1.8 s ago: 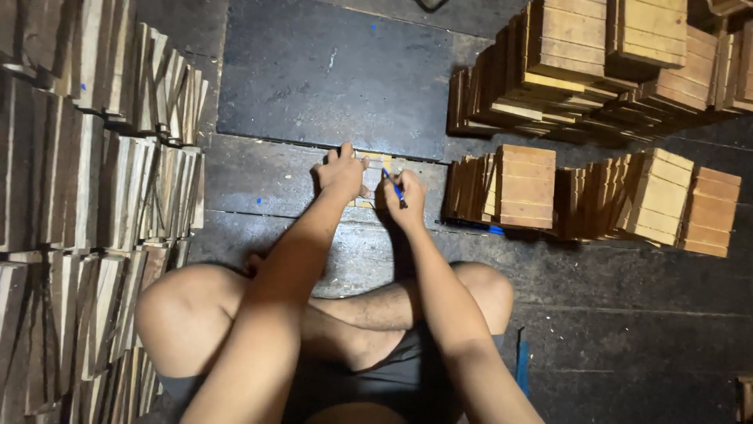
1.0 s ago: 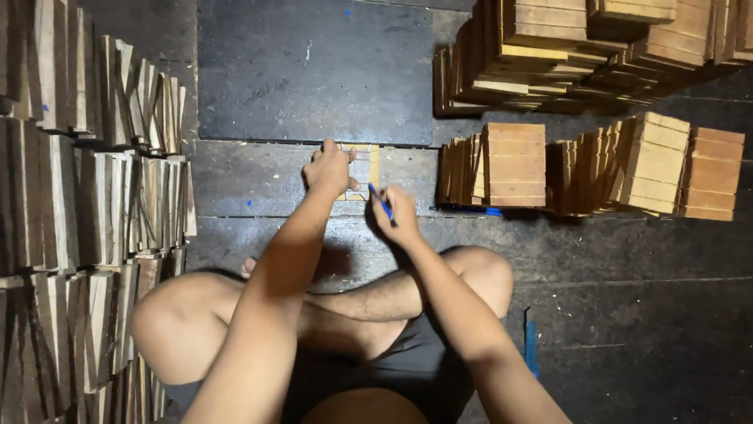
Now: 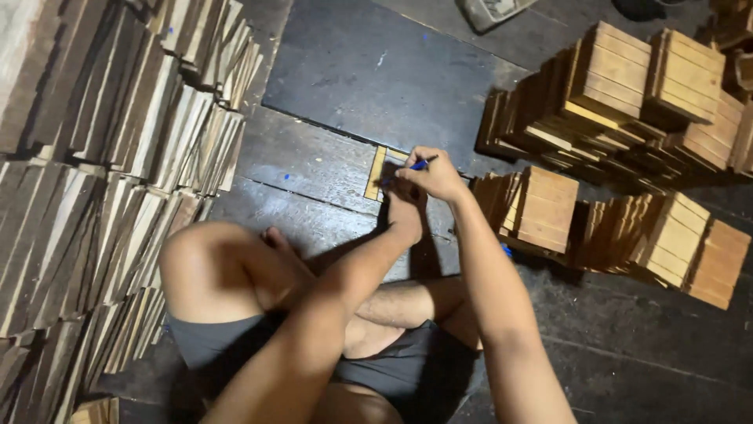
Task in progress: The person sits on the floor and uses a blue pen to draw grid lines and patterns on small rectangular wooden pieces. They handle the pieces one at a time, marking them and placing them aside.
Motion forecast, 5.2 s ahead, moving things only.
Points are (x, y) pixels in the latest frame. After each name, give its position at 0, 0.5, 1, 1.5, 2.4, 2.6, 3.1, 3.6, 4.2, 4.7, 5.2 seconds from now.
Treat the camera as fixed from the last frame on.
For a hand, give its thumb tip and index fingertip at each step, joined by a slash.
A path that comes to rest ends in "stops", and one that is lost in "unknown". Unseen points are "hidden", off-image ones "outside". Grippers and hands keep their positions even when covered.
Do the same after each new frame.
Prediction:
blue pen: (421, 164) (382, 172) (395, 125) (382, 158) (380, 163) (382, 170) (395, 121) (453, 194) (406, 232) (400, 232) (405, 228)
left hand: (425, 202)/(410, 193) (406, 203)/(403, 193) (417, 212)/(414, 200) (410, 212)/(407, 196) (411, 213)/(412, 202) (413, 214)/(413, 202) (416, 213)/(417, 204) (406, 208)/(416, 188) (392, 187)/(370, 157) stops
right hand: (400, 175)/(408, 172) (376, 180)/(378, 174) (386, 145)/(387, 141) (378, 166)/(381, 162) (372, 174)/(376, 168) (372, 180)/(377, 175) (388, 135)/(391, 130) (444, 184)/(450, 189) (401, 222)/(406, 230) (395, 223)/(401, 235) (401, 219)/(405, 232)

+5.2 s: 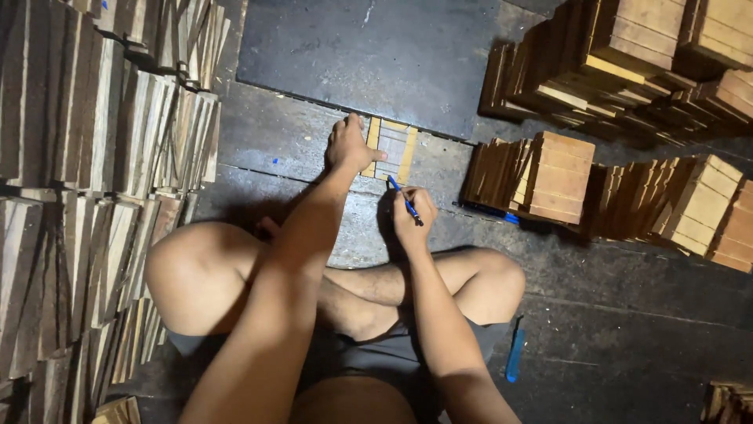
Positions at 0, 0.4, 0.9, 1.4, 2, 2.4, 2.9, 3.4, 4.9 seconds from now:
blue pen: (405, 200) (405, 206) (403, 202) (416, 171) (416, 123) (414, 127) (421, 124) (423, 118) (412, 94)
right hand: (401, 191)/(406, 204) (401, 196)/(404, 206) (396, 191)/(401, 201) (409, 167)/(415, 175) (403, 119)/(412, 124) (402, 125)/(415, 129) (407, 126)/(417, 126) (409, 119)/(415, 120) (399, 113)/(405, 110)

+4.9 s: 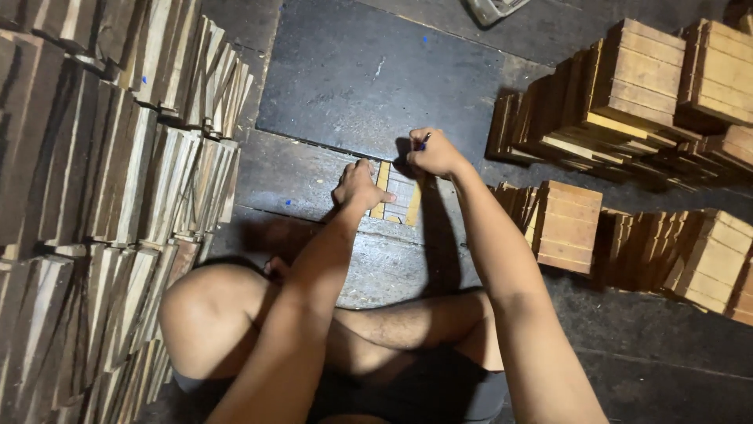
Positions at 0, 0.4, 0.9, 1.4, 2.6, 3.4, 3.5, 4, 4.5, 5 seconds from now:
blue pen: (421, 143) (419, 150) (423, 169) (424, 143) (423, 143) (466, 250) (466, 250) (471, 253) (480, 261) outside
thin gray tracing template: (399, 194) (398, 198) (397, 197) (400, 198) (401, 197) (353, 195) (339, 193) (345, 192) stops
yellow wooden piece: (398, 193) (398, 193) (398, 193) (398, 193) (398, 193) (398, 193) (398, 193) (406, 204) (433, 253) (444, 334)
left hand: (395, 202)/(374, 176) (394, 202)/(376, 176) (394, 202)/(377, 178) (395, 203)/(377, 177) (396, 204)/(378, 178) (375, 207)/(361, 189) (373, 201)/(356, 184) (415, 214)/(386, 179) (439, 264)/(430, 246) (441, 347)/(443, 308)
right hand: (409, 160)/(414, 157) (407, 158)/(411, 156) (407, 166)/(415, 169) (410, 154)/(417, 150) (407, 157)/(411, 154) (453, 236)/(457, 243) (453, 234)/(457, 238) (463, 233)/(464, 230) (475, 239)/(472, 231) (508, 395)/(546, 401)

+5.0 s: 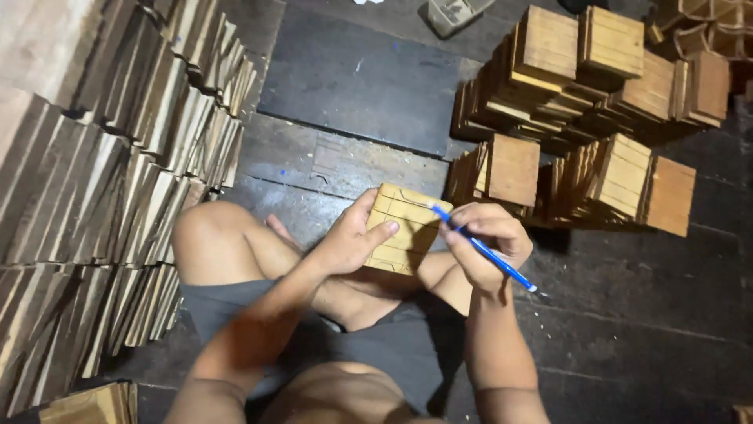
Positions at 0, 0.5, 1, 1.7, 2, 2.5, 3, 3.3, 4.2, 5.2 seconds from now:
blue pen: (485, 250) (462, 273) (456, 279) (463, 272) (499, 286) (485, 264) (377, 254) (392, 262) (594, 220) (383, 182)
yellow wooden piece: (402, 230) (396, 265) (396, 271) (399, 268) (406, 269) (292, 297) outside (103, 402) hidden hidden
reddish-brown wooden piece: (513, 171) (513, 171) (513, 171) (513, 171) (513, 171) (513, 171) (513, 171) (513, 171) (513, 171) (382, 184)
left hand: (395, 223)/(396, 195) (390, 264)/(397, 236) (393, 271)/(398, 240) (393, 270)/(396, 243) (391, 267)/(395, 241) (270, 283)/(257, 241) outside/(98, 416) (87, 415)/(51, 401) unknown
right hand: (441, 233)/(467, 228) (403, 252)/(419, 259) (401, 255)/(419, 264) (414, 248)/(432, 258) (455, 255)/(480, 269) (449, 237)/(468, 245) (352, 245)/(371, 247) (367, 252)/(383, 256) (558, 205)/(583, 197) (363, 198)/(392, 187)

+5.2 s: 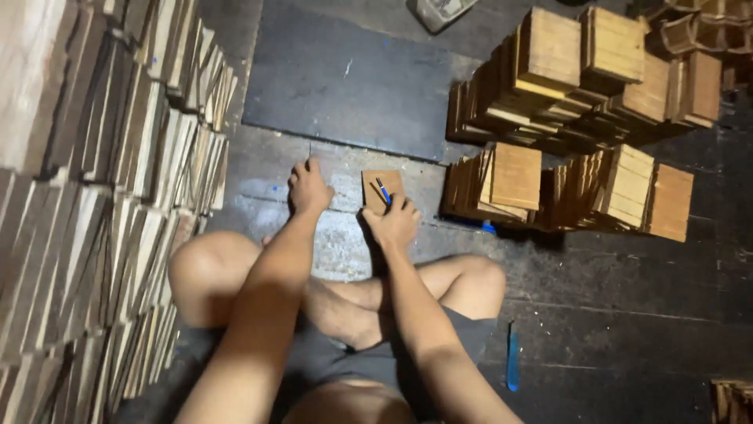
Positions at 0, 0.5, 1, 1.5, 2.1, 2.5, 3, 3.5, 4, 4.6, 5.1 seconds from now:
blue pen: (385, 193) (372, 178) (395, 185) (373, 185) (370, 185) (375, 183) (389, 184) (418, 186) (401, 172) (394, 201) (402, 167)
thin gray tracing template: (321, 168) (324, 158) (366, 169) stops
reddish-brown wooden piece: (382, 193) (365, 171) (366, 170) (367, 173) stops
left hand: (332, 187)/(314, 160) (334, 178)/(315, 155) (373, 193)/(364, 170) (362, 196)/(363, 177) (359, 200)/(361, 173) (362, 198)/(363, 171) (366, 184)/(364, 169) (371, 186)/(369, 163) (367, 181)/(367, 169) stops
right hand: (365, 211)/(394, 197) (357, 198)/(378, 179) (382, 199)/(393, 182) (369, 198)/(377, 184) (369, 199)/(377, 189) (370, 198)/(378, 187) (375, 199)/(382, 184) (410, 175)/(402, 175) (390, 163)/(395, 167) (383, 192)/(389, 198) (390, 159)/(397, 166)

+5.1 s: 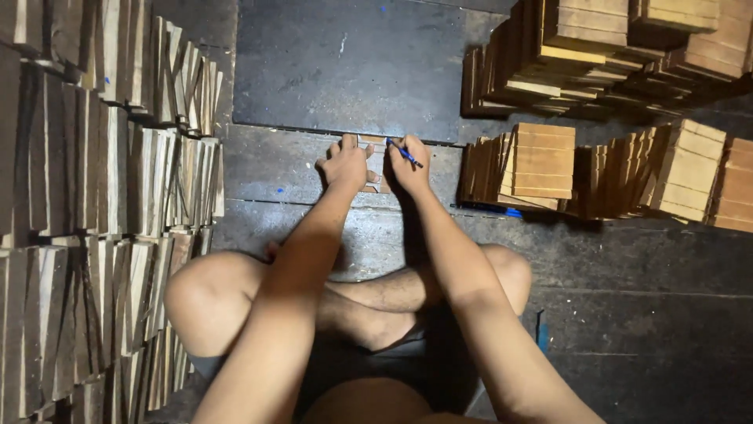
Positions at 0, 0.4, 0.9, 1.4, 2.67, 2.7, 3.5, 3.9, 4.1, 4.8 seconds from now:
blue pen: (406, 154) (404, 219) (388, 206) (386, 209) (387, 213) (386, 213) (425, 193) (363, 149) (346, 161) (341, 154)
left hand: (368, 169)/(372, 156) (374, 174)/(374, 155) (372, 176)/(373, 149) (373, 178)/(371, 147) (372, 178)/(372, 147) (372, 178)/(373, 147) (380, 169)/(378, 161) (397, 181)/(394, 174) (394, 185)/(393, 182) (391, 185)/(378, 168)
right hand: (393, 146)/(401, 154) (387, 211)/(396, 215) (374, 196)/(382, 205) (373, 196)/(382, 205) (377, 201)/(382, 209) (377, 200)/(382, 208) (411, 179)/(416, 182) (349, 167)/(352, 162) (337, 178)/(343, 170) (336, 173)/(339, 165)

